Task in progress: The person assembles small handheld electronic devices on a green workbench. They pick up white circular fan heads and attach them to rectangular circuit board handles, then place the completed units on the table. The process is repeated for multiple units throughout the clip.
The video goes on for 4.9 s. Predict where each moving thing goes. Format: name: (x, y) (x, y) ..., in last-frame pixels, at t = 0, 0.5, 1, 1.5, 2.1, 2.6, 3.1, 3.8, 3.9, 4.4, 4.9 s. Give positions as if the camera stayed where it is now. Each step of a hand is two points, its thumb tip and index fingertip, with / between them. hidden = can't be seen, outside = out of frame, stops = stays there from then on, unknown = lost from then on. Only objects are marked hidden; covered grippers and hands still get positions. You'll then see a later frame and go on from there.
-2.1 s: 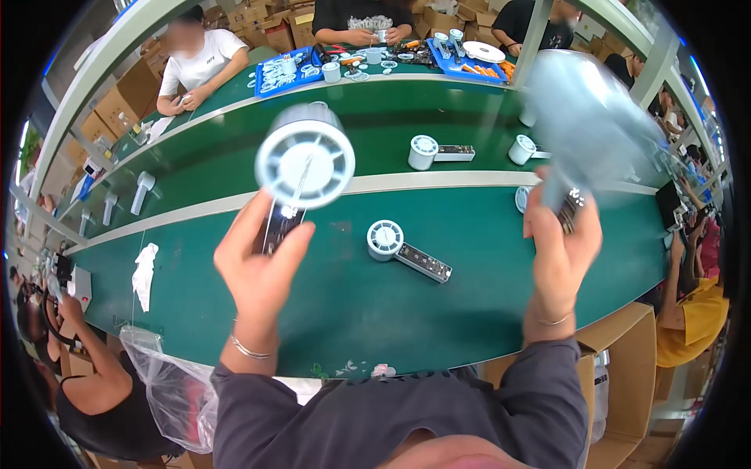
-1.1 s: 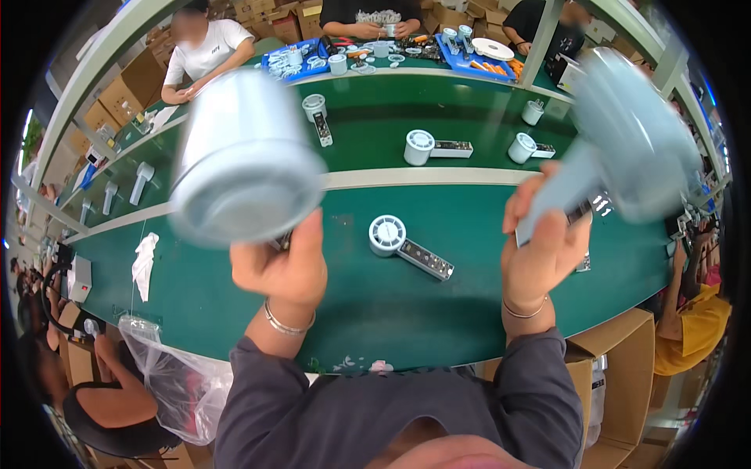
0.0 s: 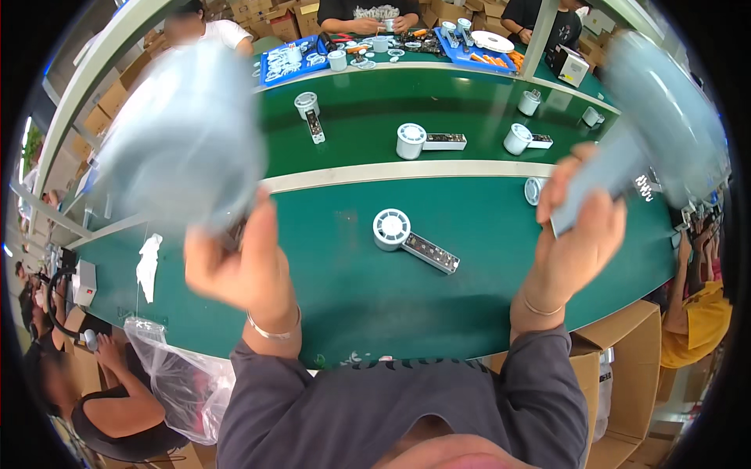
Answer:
pale blue handheld fan: (194, 152) (300, 230) (164, 294) (154, 203) (247, 120) (315, 98) (342, 88) (340, 93) (342, 89) (341, 97) (341, 97)
pale blue handheld fan: (645, 141) (487, 223) (644, 336) (666, 239) (650, 166) (499, 78) (455, 75) (436, 86) (432, 84) (433, 91) (433, 91)
pale blue handheld fan: (425, 141) (425, 141) (425, 141) (425, 141) (425, 141) (425, 141) (425, 141) (425, 141) (425, 141) (392, 119) (370, 152)
left hand: (254, 198)/(237, 179) (296, 260)/(290, 238) (239, 230)/(201, 222) (239, 249)/(197, 210) (295, 166)/(257, 138) (329, 135)/(321, 108) (330, 114)/(326, 105) (333, 108)/(316, 102) (348, 107)/(328, 96) (379, 152)/(383, 167) (354, 166)/(360, 167)
right hand: (597, 189)/(583, 153) (498, 248)/(503, 260) (585, 323)/(621, 225) (633, 308)/(620, 210) (622, 193)/(583, 137) (517, 119)/(482, 117) (465, 108)/(449, 123) (431, 110)/(443, 112) (432, 106)/(443, 104) (398, 161)/(405, 158) (421, 261)/(431, 238)

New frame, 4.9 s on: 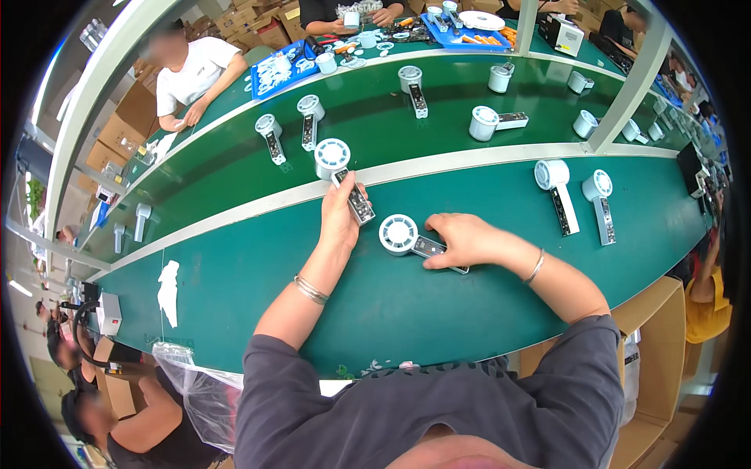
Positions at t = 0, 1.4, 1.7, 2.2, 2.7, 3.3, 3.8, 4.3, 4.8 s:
pale blue handheld fan: (415, 242) (426, 159) (429, 160) (436, 154) stops
pale blue handheld fan: (340, 174) (364, 162) stops
left hand: (347, 174)/(355, 174) (369, 182)/(374, 185) (371, 181)/(375, 183) (373, 181)/(376, 182) stops
right hand: (428, 259)/(436, 234) (430, 180)/(432, 169) (434, 179)/(434, 169) (439, 177)/(440, 164) stops

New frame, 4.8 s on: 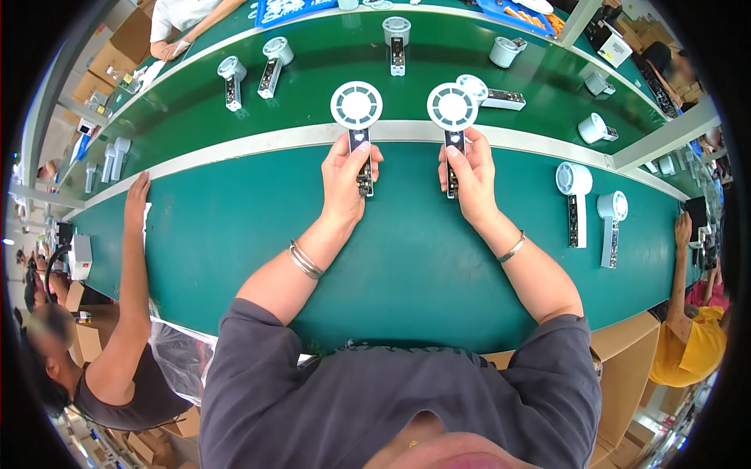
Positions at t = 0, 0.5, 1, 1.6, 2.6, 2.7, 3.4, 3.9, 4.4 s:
pale blue handheld fan: (453, 123) (452, 124) (447, 127) (445, 127) (445, 127) (445, 127) (445, 126) (473, 195) (524, 222)
pale blue handheld fan: (359, 123) (361, 122) (360, 122) (362, 122) (362, 121) (362, 122) (362, 121) (344, 179) (285, 224)
left hand: (366, 143)/(370, 132) (366, 142)/(371, 131) (366, 144)/(371, 131) (367, 143)/(372, 130) (368, 142)/(372, 132) (367, 142)/(371, 130) (371, 140)/(373, 134) (330, 209)/(324, 181) (282, 263)/(271, 223)

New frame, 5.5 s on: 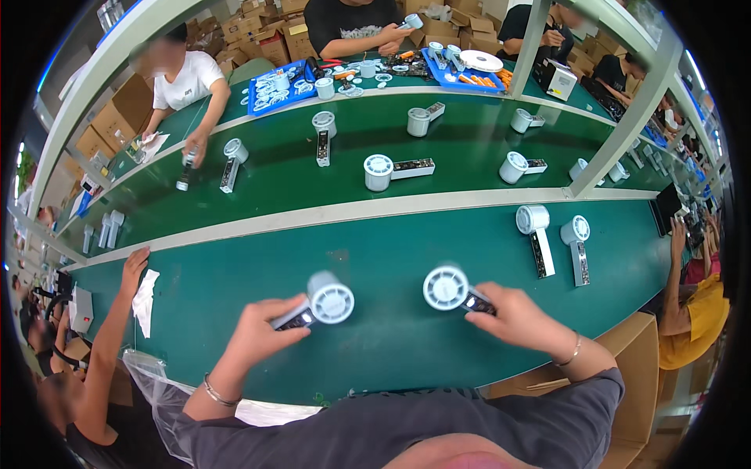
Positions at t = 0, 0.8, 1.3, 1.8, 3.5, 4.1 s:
pale blue handheld fan: (456, 293) (655, 223) (503, 190) (677, 383) (496, 274) (669, 238)
pale blue handheld fan: (319, 304) (160, 257) (365, 217) (135, 313) (354, 286) (184, 388)
left hand: (306, 331)/(303, 297) (223, 303)/(181, 273) (354, 259)/(336, 218) (262, 278)/(217, 255) (335, 314)/(324, 283) (270, 310)/(229, 285)
right hand: (474, 319)/(479, 297) (628, 358)/(643, 235) (497, 234)/(500, 214) (635, 314)/(647, 269) (507, 294)/(509, 278) (626, 252)/(621, 201)

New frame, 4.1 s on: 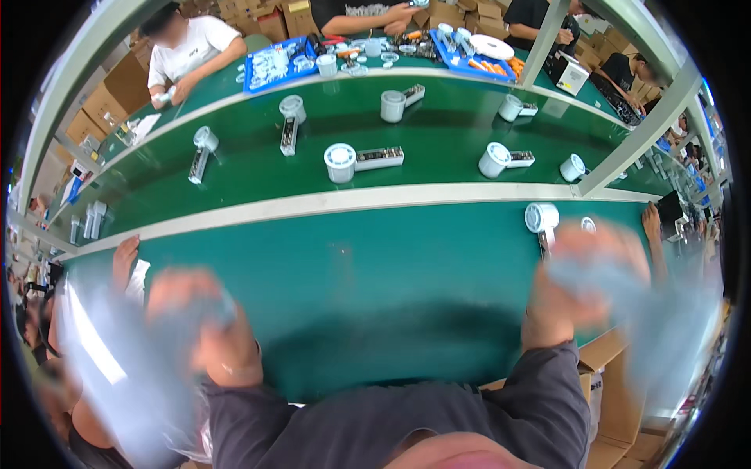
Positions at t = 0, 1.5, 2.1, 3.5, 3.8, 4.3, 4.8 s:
pale blue handheld fan: (645, 311) (452, 99) (447, 120) stops
pale blue handheld fan: (135, 352) (309, 111) (334, 109) (330, 121) stops
pale blue handheld fan: (399, 103) (399, 103) (399, 103) (405, 99) (392, 119) (313, 247) (322, 247)
pale blue handheld fan: hidden hidden hidden (517, 276) (527, 279) (501, 231) (450, 211)
left hand: (212, 295)/(182, 270) (305, 117)/(310, 118) (339, 112)/(321, 101) (405, 110)/(388, 88) (383, 129)/(377, 109) (296, 250)/(307, 214) (444, 212)/(450, 206)
right hand: (591, 305)/(603, 241) (453, 106)/(448, 115) (441, 83)/(459, 82) (521, 300)/(527, 274) (527, 255)/(504, 238) (512, 253)/(521, 236) (467, 250)/(459, 230)

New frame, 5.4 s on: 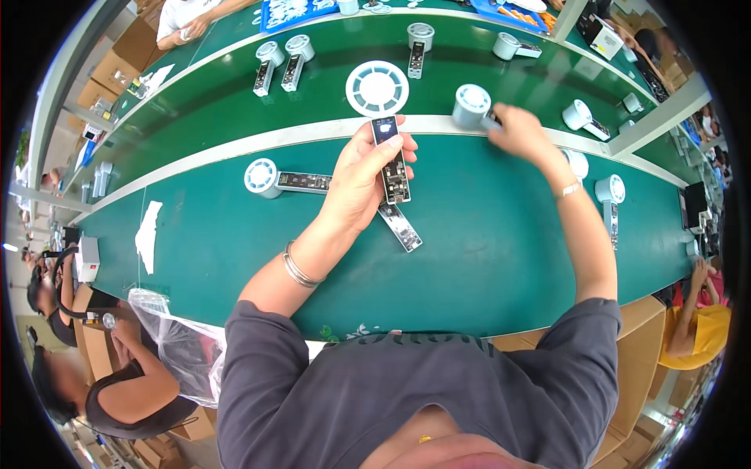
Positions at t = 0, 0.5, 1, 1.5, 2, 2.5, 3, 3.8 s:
pale blue handheld fan: (479, 111) (522, 184) (483, 150) (470, 162) (471, 195) (464, 191) stops
pale blue handheld fan: (513, 47) (513, 47) (513, 47) (513, 47) (513, 47) (513, 47) (490, 40) (409, 153)
pale blue handheld fan: (381, 113) (489, 142) (536, 181) (576, 180) (576, 171) (587, 177) (600, 182) (575, 267)
left hand: (399, 136)/(403, 120) (486, 165)/(495, 153) (482, 203)/(504, 166) (490, 187)/(508, 188) (482, 223)/(508, 196) (496, 73)/(498, 42) (488, 48)/(472, 26) (365, 168)/(374, 100)
right hand: (497, 129)/(496, 119) (488, 180)/(479, 158) (529, 212)/(528, 198) (567, 204)/(556, 191) (564, 196)/(555, 187) (574, 200)/(567, 187) (585, 207)/(582, 191) (567, 302)/(573, 274)

